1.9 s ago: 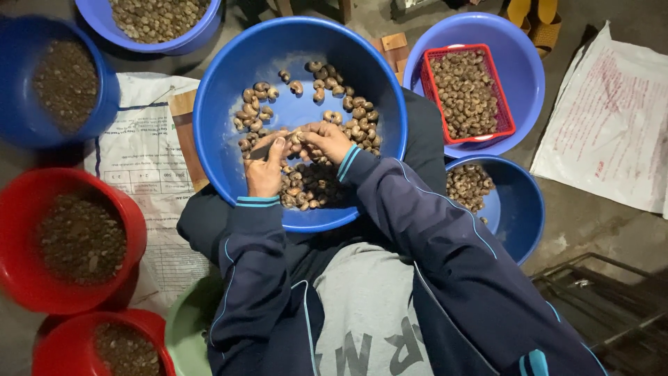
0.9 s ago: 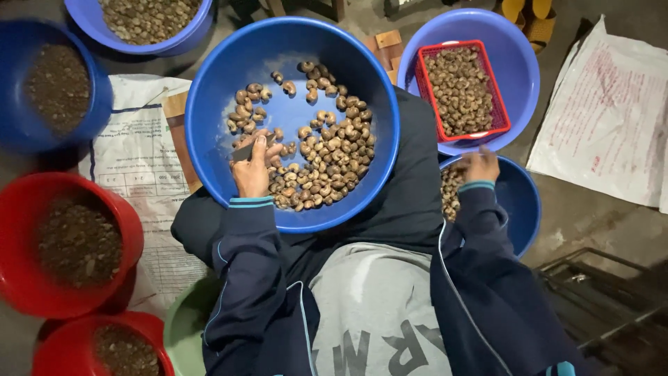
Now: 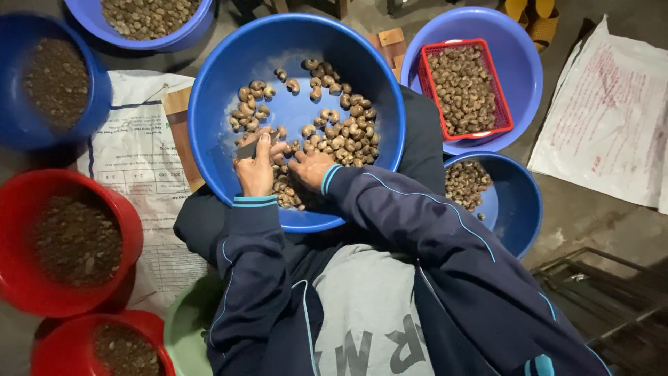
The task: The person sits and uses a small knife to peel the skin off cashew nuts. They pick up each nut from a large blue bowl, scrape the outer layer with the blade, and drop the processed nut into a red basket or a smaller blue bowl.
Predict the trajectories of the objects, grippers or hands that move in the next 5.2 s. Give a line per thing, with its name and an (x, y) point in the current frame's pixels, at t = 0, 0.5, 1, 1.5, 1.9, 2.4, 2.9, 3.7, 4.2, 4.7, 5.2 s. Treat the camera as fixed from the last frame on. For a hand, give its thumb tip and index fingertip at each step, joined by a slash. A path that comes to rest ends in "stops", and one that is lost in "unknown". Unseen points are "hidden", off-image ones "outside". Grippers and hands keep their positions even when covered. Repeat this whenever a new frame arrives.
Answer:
small knife: (250, 149) (255, 151) (262, 151) (258, 152) (256, 150) (253, 150) (254, 150) (264, 148) (268, 149) (247, 147) (244, 148)
cashew nut: hidden (296, 147) (290, 136) (289, 137) (289, 137) (288, 137) (289, 137) (293, 136) (296, 138) (332, 114) hidden
left hand: (266, 134)/(268, 127) (269, 133)/(272, 127) (277, 139)/(282, 132) (274, 137)/(281, 130) (272, 136)/(277, 129) (266, 134)/(273, 128) (271, 135)/(275, 127) (279, 137)/(284, 129) (284, 136)/(289, 129) (258, 132)/(264, 127) (257, 130)/(266, 126)
right hand: (299, 171)/(294, 163) (293, 149)/(296, 145) (296, 135)/(292, 131) (295, 137)/(293, 130) (295, 137)/(293, 130) (294, 139)/(293, 133) (293, 139)/(293, 132) (296, 136)/(294, 128) (301, 137)/(299, 127) (327, 118)/(329, 106) (464, 162)/(471, 167)

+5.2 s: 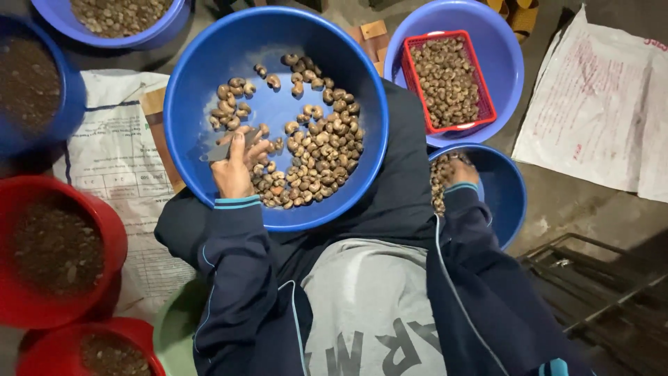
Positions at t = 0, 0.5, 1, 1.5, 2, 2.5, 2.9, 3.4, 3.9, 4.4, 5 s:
small knife: (225, 150) (227, 150) (227, 150) (231, 150) (231, 150) (234, 153) (238, 155) (242, 154) stops
left hand: (238, 132)/(247, 127) (241, 137)/(247, 130) (242, 137)/(248, 131) (245, 139)/(251, 132) (245, 139)/(251, 133) (250, 139)/(255, 132) (252, 138)/(258, 131) (257, 144)/(263, 134) (256, 141)/(261, 132) (253, 142)/(258, 133) (261, 144)/(266, 137)
right hand: (448, 156)/(455, 160) (442, 90)/(445, 78) (290, 151)/(278, 140) (288, 166)/(286, 163) (288, 170)/(286, 167) (271, 145)/(277, 139) (274, 146)/(275, 142) (277, 139)/(274, 131) (276, 140)/(273, 131) (276, 143)/(275, 135) (273, 148)/(278, 139)

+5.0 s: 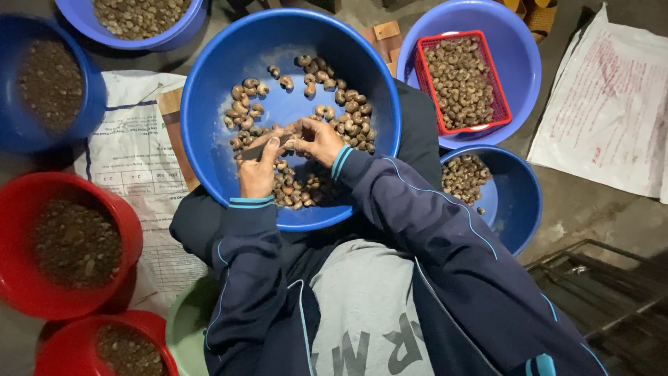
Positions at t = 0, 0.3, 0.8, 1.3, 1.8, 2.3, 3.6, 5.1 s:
right hand: (286, 142)/(291, 133) (288, 141)/(289, 129) (292, 136)/(288, 129) (291, 144)/(290, 128) (290, 147)/(293, 134) (294, 147)/(294, 134) (425, 94)/(442, 84) (296, 183)/(290, 165)

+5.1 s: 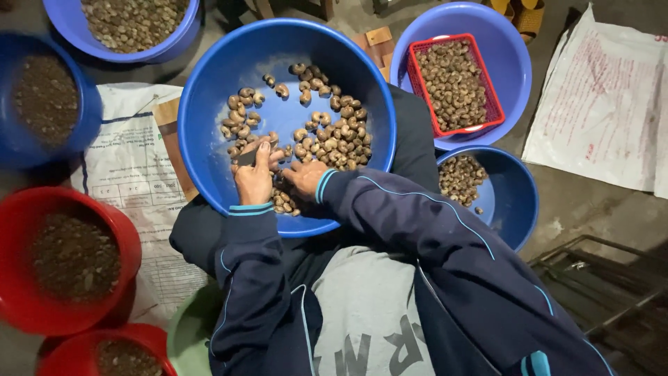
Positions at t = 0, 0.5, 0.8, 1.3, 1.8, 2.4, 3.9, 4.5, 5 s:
right hand: (294, 191)/(287, 174) (286, 192)/(282, 175) (284, 183)/(287, 170) (288, 139)/(286, 130) (286, 137)/(285, 130) (285, 141)/(286, 133) (285, 138)/(283, 127) stops

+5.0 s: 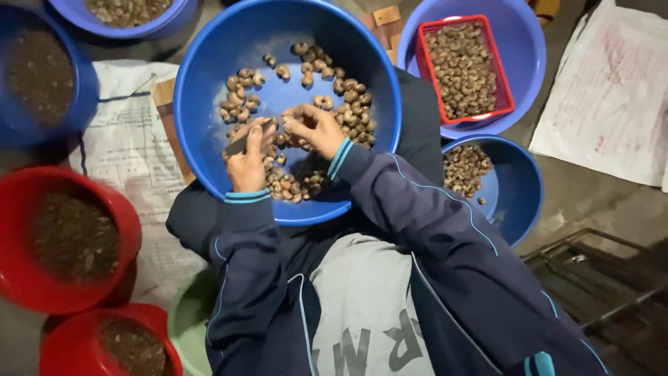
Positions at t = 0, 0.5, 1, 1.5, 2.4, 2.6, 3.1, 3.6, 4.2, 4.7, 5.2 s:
small knife: (241, 144) (246, 144) (255, 152) (254, 155) (257, 140) (250, 145) (245, 165) (241, 170) (264, 168) (307, 170) (321, 180)
cashew nut: hidden hidden hidden hidden hidden (298, 120) (275, 149) (283, 145) (398, 105) hidden hidden
left hand: (256, 130)/(263, 122) (263, 129)/(268, 122) (273, 143)/(275, 139) (269, 146)/(273, 140) (268, 130)/(273, 124) (261, 132)/(264, 123) (256, 151)/(262, 140) (254, 153)/(262, 143) (278, 160)/(282, 155) (306, 170)/(308, 162) (313, 192)/(308, 173)
right hand: (286, 125)/(284, 113) (468, 114)/(470, 117) (464, 137)/(477, 137) (331, 134)/(327, 114) (313, 137)/(310, 127) (297, 127)/(301, 120) (279, 153)/(273, 130) (286, 150)/(279, 138) (393, 111)/(400, 91) (455, 172)/(464, 171) (445, 101)/(457, 86)

